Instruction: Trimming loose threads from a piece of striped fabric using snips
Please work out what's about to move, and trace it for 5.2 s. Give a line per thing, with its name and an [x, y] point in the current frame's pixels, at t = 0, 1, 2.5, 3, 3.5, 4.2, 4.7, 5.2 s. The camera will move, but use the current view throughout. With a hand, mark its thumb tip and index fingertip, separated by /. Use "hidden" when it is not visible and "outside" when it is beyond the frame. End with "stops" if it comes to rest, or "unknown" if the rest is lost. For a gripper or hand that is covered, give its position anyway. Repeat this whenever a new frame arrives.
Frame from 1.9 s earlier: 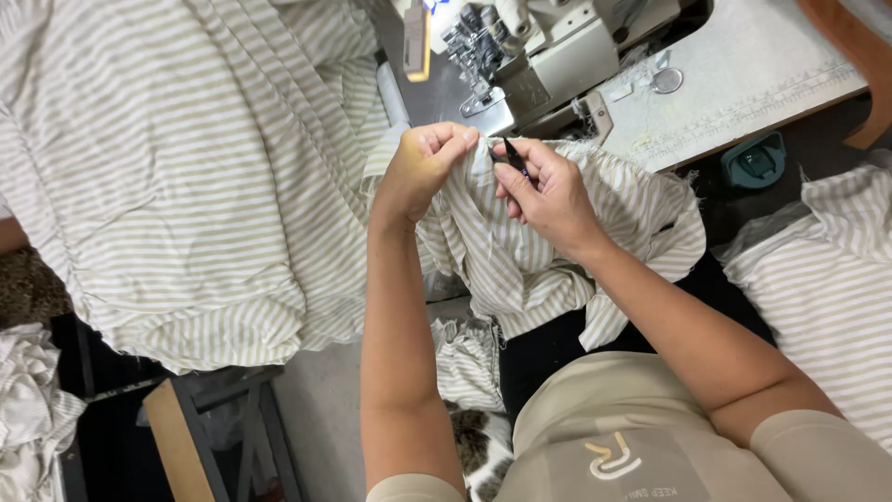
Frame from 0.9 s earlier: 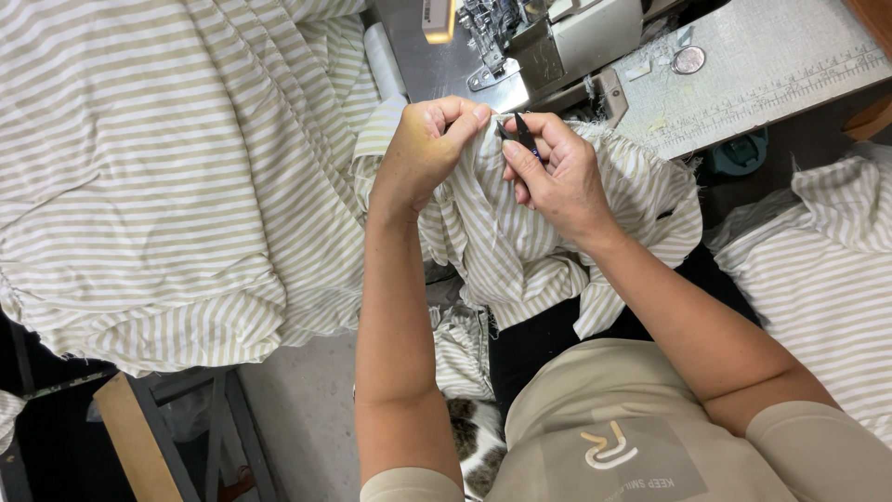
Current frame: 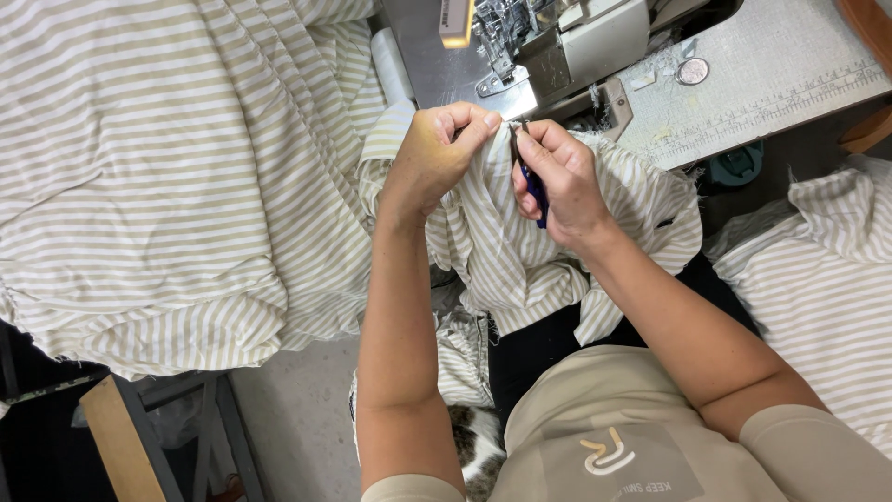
blue-handled thread snips: [530, 173] [538, 217] [537, 228] [541, 232] [541, 239] [575, 204] [585, 196] [644, 214]
beige and white striped garment: [523, 234] [529, 265] [516, 263] [518, 264] [514, 268] [510, 248] [501, 250] [509, 249]
left hand: [495, 116]/[498, 138] [508, 194]/[505, 179] [497, 210]/[494, 203] [497, 221]/[500, 206] [504, 229]/[501, 228] [471, 246]/[455, 239] [460, 238]/[463, 234] [454, 252]/[464, 262]
right hand: [523, 131]/[514, 141] [520, 175]/[514, 196] [522, 194]/[519, 211] [525, 194]/[525, 214] [523, 202]/[522, 221] [568, 167]/[561, 187] [578, 157]/[574, 176] [609, 216]/[624, 209]

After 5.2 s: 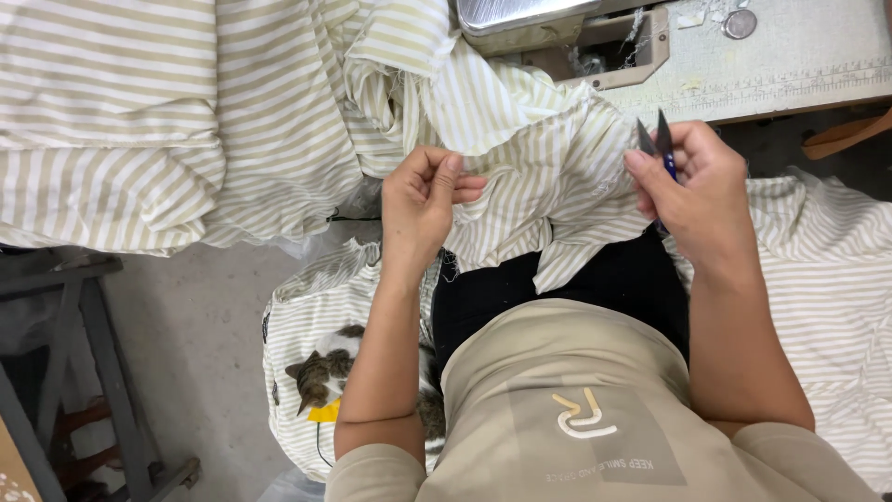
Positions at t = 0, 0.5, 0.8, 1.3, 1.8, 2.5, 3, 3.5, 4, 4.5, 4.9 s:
blue-handled thread snips: [666, 159] [520, 231] [519, 224] [514, 217] [577, 197] [663, 183] [614, 124] [640, 76] [601, 93] [591, 105] [583, 106]
beige and white striped garment: [519, 167] [528, 163] [525, 160] [524, 159] [510, 168] [562, 182] [546, 185] [543, 156] stops
left hand: [456, 157]/[463, 174] [469, 166]/[478, 174] [472, 171]/[479, 180] [478, 171]/[482, 183] [435, 161]/[438, 169] [531, 147]/[517, 128] [514, 129]/[514, 135] [517, 60]/[514, 73] [522, 67]/[519, 73] [518, 68]/[509, 48] [515, 72]/[507, 52]
right hand: [628, 154]/[646, 150] [512, 202]/[496, 224] [508, 190]/[487, 214] [496, 182]/[492, 212] [565, 155]/[552, 174] [649, 149]/[659, 175] [566, 111]/[578, 126] [576, 93]/[601, 65] [535, 83]/[546, 55] [562, 86]/[557, 71] [553, 94]/[551, 70]

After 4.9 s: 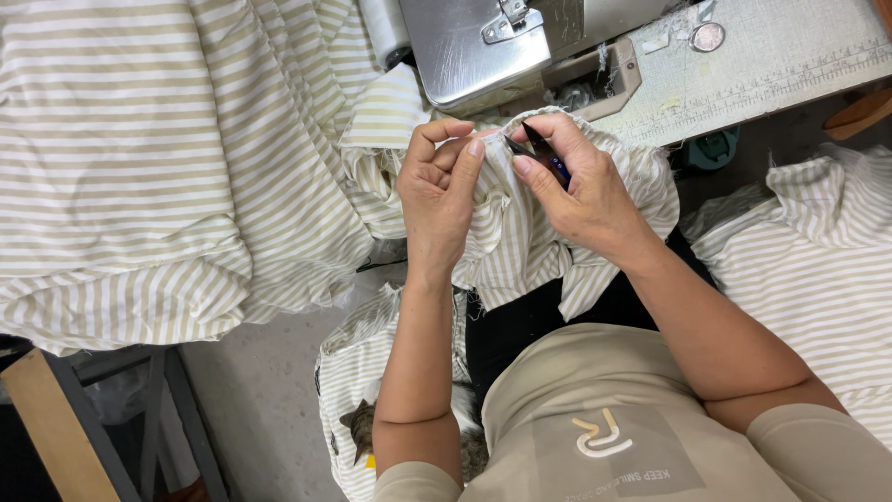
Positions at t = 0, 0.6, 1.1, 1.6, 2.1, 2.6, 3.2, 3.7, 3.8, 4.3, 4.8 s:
left hand: [480, 142]/[470, 125] [494, 144]/[486, 124] stops

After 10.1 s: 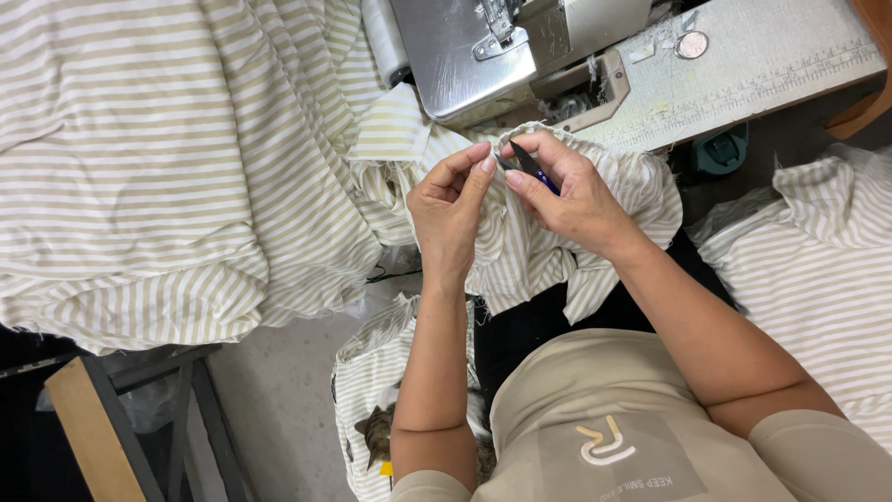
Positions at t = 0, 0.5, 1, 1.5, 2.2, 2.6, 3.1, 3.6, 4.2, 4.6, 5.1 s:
blue-handled thread snips: [538, 174] [538, 174] [579, 148] [576, 37] [568, 57] [533, 87] [528, 77] stops
beige and white striped garment: [519, 226] [519, 227] [521, 220] [517, 172] [507, 169] [502, 168] [500, 168] [499, 169] stops
left hand: [491, 158]/[482, 142] [491, 159]/[481, 142] [470, 148]/[464, 122] [473, 46]/[473, 50] [456, 35]/[451, 50] [458, 30]/[451, 49] [459, 34]/[453, 48] [460, 35]/[453, 48] [492, 59]/[494, 49] stops
right hand: [511, 169]/[501, 150] [511, 168]/[505, 145] [542, 156]/[547, 144] [528, 55]/[541, 59] [525, 64]/[535, 65] [520, 90]/[511, 85] [511, 81]/[511, 82] stops

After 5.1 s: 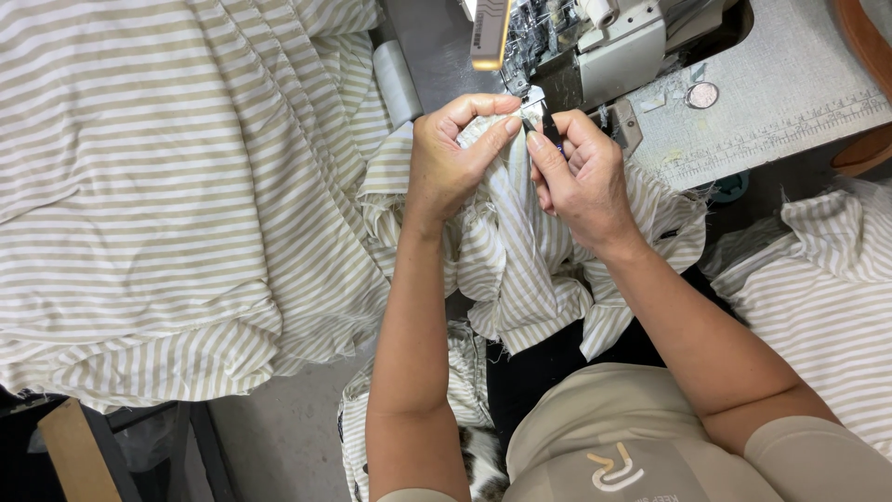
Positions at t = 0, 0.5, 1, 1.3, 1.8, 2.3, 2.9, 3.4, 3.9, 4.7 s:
blue-handled thread snips: [553, 145] [549, 170] [548, 172] [561, 174] [584, 206] [601, 253] [600, 270] [702, 120] [741, 163] [741, 163]
beige and white striped garment: [523, 233] [524, 233] [524, 235] [525, 237] [541, 269] [544, 294] [548, 305] [559, 293] [556, 311] [539, 316]
left hand: [515, 120]/[515, 107] [517, 124]/[515, 109] [520, 125]/[515, 113] [521, 128]/[517, 117] [538, 169]/[522, 144] [535, 214]/[519, 194] [552, 232]/[548, 221] [506, 238]/[507, 235] [516, 252]/[515, 249] [543, 282]/[523, 264]
right hand: [534, 139]/[535, 143] [533, 134]/[535, 147] [536, 131]/[540, 149] [550, 132]/[542, 150] [571, 160]/[558, 178] [584, 201]/[571, 219] [576, 216]/[565, 230] [677, 124]/[710, 99] [531, 259]/[531, 245] [540, 252]/[540, 255]

